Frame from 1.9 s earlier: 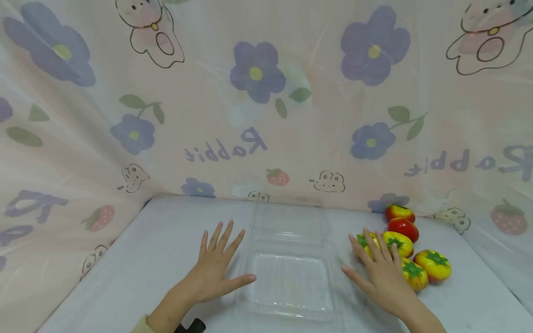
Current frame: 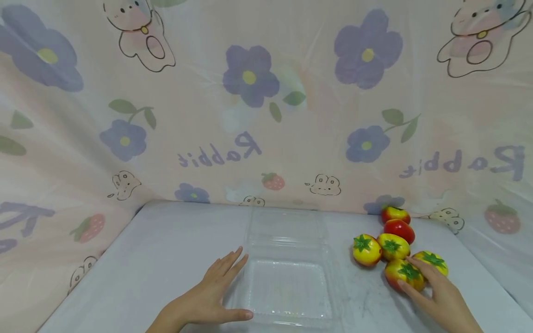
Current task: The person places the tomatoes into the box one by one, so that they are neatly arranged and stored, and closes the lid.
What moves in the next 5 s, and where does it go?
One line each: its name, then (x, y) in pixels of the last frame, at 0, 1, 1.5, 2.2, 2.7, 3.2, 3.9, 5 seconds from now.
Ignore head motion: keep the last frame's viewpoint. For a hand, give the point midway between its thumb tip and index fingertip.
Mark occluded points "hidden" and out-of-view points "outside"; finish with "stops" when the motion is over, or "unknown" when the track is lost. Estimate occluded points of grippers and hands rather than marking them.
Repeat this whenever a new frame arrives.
yellow-red tomato: (404, 276) (395, 274) (392, 270) (375, 258) (357, 250) (334, 248) (310, 247) (284, 249)
right hand: (406, 272) (398, 272) (397, 269) (380, 258) (362, 250) (338, 248) (313, 247) (287, 249)

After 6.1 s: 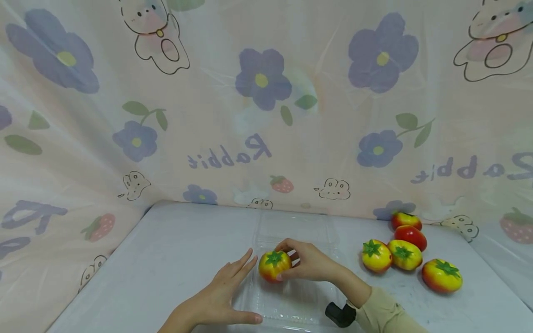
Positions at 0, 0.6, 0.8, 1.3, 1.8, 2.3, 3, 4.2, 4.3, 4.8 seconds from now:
right hand: (278, 266) (277, 270) (279, 270) (294, 260) (316, 251) (344, 245) (368, 254) (372, 259) stops

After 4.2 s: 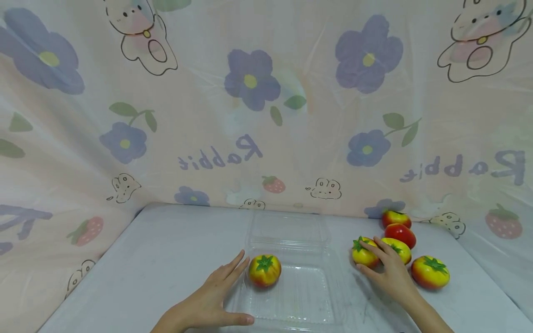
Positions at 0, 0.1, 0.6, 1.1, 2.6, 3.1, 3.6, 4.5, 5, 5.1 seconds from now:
yellow-red tomato: (366, 253) (366, 253) (365, 253) (357, 249) (331, 250) (318, 255) (308, 262) (296, 272) stops
right hand: (363, 258) (363, 258) (364, 258) (357, 253) (334, 252) (321, 257) (309, 265) (295, 275) stops

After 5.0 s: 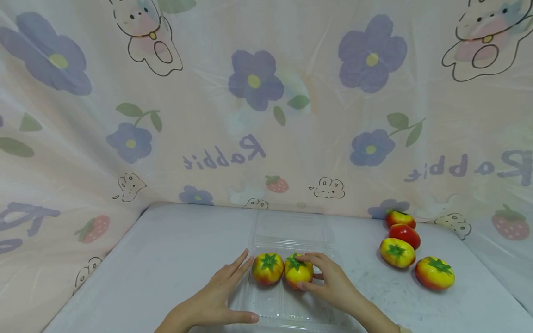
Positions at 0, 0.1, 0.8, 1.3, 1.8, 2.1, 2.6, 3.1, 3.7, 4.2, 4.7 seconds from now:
right hand: (298, 274) (298, 274) (300, 274) (308, 273) (315, 270) (319, 268) (333, 262) (342, 258) (356, 257) (366, 257) (376, 257)

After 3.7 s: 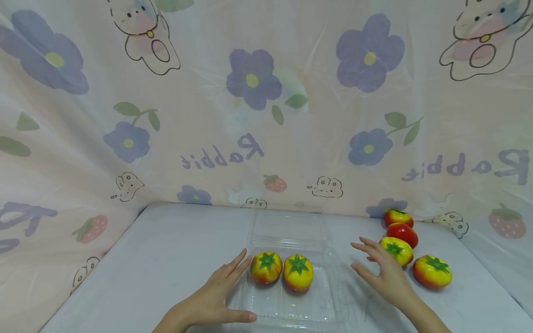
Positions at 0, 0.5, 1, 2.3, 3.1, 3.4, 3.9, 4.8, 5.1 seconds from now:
yellow-red tomato: (396, 252) (396, 252) (396, 252) (394, 251) (394, 251) (394, 251) (392, 251) (379, 246) (373, 246)
right hand: (354, 256) (364, 256) (374, 256) (393, 258) (395, 256) (394, 256) (394, 256) (380, 251) (377, 252)

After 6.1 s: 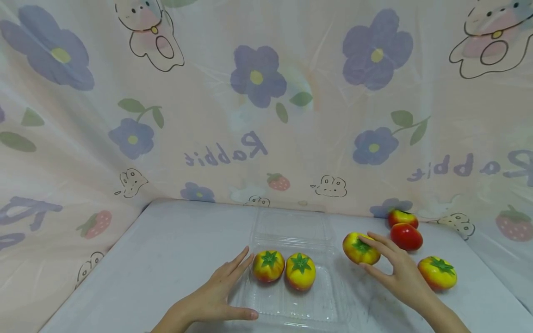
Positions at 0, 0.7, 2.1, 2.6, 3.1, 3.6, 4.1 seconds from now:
yellow-red tomato: (361, 249) (349, 252) (329, 260) (328, 261) (325, 262) (321, 269) (322, 272)
right hand: (364, 252) (352, 256) (327, 266) (327, 266) (320, 268) (315, 275) (321, 270)

